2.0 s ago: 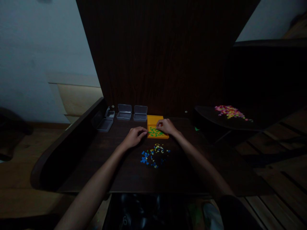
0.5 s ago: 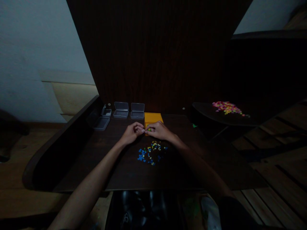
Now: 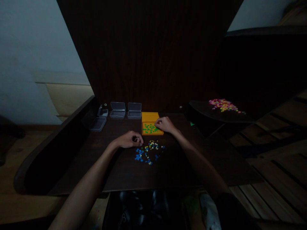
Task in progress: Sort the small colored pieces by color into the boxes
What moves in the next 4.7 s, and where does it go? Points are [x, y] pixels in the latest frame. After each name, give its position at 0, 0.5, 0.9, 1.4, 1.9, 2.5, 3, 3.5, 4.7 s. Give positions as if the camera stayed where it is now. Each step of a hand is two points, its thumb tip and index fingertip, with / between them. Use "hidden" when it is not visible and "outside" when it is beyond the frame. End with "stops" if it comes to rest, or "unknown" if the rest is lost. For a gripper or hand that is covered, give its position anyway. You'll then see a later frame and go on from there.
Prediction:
right hand: [157, 125]/[155, 125] [155, 124]/[154, 123] [157, 122]/[155, 122] [148, 149]/[144, 149] [149, 152]/[146, 151] [149, 151]/[147, 151] [160, 126]/[159, 127] [161, 124]/[159, 124] [162, 124]/[159, 123]

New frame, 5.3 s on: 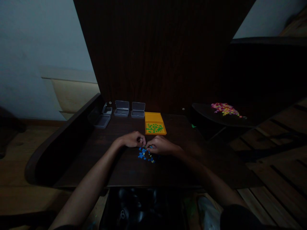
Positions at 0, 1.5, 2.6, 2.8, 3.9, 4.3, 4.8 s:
left hand: [144, 147]/[145, 147] [142, 141]/[142, 140] [142, 152]/[143, 150] [142, 152]/[143, 150] [139, 143]/[142, 142] [138, 142]/[141, 142] [138, 139]/[140, 141]
right hand: [149, 150]/[146, 151] [150, 150]/[149, 151] [161, 124]/[159, 125] [160, 124]/[159, 124] [150, 141]/[148, 141] [144, 150]/[141, 150] [144, 150]/[142, 150]

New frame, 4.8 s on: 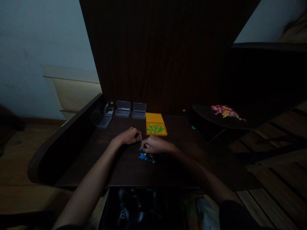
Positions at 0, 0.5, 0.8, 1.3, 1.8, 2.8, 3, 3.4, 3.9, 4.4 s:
left hand: [139, 140]/[141, 141] [142, 137]/[142, 138] [141, 136]/[142, 137] [141, 134]/[143, 135] [141, 135]/[143, 135] [147, 132]/[146, 130] [149, 132]/[145, 128] [149, 131]/[144, 128] [150, 130]/[146, 129] [149, 135]/[149, 134]
right hand: [145, 151]/[143, 151] [155, 134]/[154, 134] [163, 130]/[163, 129] [164, 131]/[162, 131] [165, 132]/[162, 131] [149, 131]/[147, 128] [147, 131]/[145, 130] [149, 131]/[147, 131] [153, 129]/[152, 129] [163, 133]/[162, 132]

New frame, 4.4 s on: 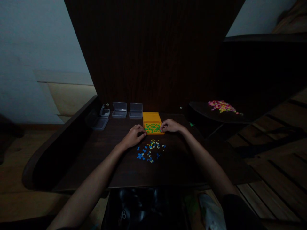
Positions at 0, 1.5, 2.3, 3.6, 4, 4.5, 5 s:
left hand: [146, 134]/[147, 134] [147, 141]/[146, 139] [143, 153]/[145, 143] [146, 135]/[144, 135] [145, 134]/[143, 132] [118, 117]/[115, 113] [112, 115]/[109, 115]
right hand: [161, 132]/[160, 131] [158, 144]/[156, 142] [157, 146]/[154, 141] [163, 133]/[162, 135] [163, 133]/[162, 134] [163, 132]/[161, 130] [161, 137]/[158, 136]

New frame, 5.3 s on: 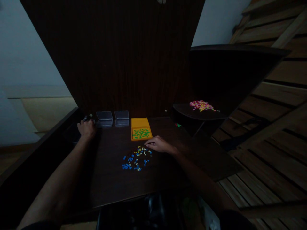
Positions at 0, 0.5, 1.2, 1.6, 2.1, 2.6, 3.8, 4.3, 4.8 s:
small clear plastic box with white label: [88, 119] [99, 122] [114, 142] [114, 142] [115, 141] [127, 132] [128, 136] stops
left hand: [95, 126]/[94, 125] [101, 130]/[103, 124] [113, 151]/[113, 143] [112, 153]/[108, 145] [116, 150]/[114, 140] [129, 141]/[126, 128] [131, 145]/[127, 131] stops

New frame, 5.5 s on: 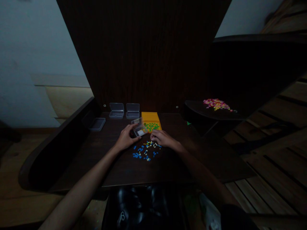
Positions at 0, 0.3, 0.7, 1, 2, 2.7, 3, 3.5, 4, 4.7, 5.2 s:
small clear plastic box with white label: [139, 128] [140, 129] [146, 133] [146, 134] [141, 130] [141, 130] [141, 130] [140, 130] stops
left hand: [140, 137]/[138, 124] [141, 138]/[140, 125] [146, 142]/[146, 129] [147, 143]/[148, 129] [143, 138]/[140, 125] [142, 139]/[140, 125] [143, 139]/[141, 126] [142, 138]/[140, 125] stops
right hand: [152, 139]/[150, 140] [155, 132]/[155, 134] [151, 134]/[150, 137] [151, 135]/[148, 137] [151, 144]/[151, 143] [151, 148]/[151, 147] [149, 148]/[148, 146] [150, 149]/[148, 143] [149, 143]/[147, 144] [158, 128]/[157, 129] [160, 130]/[159, 130]

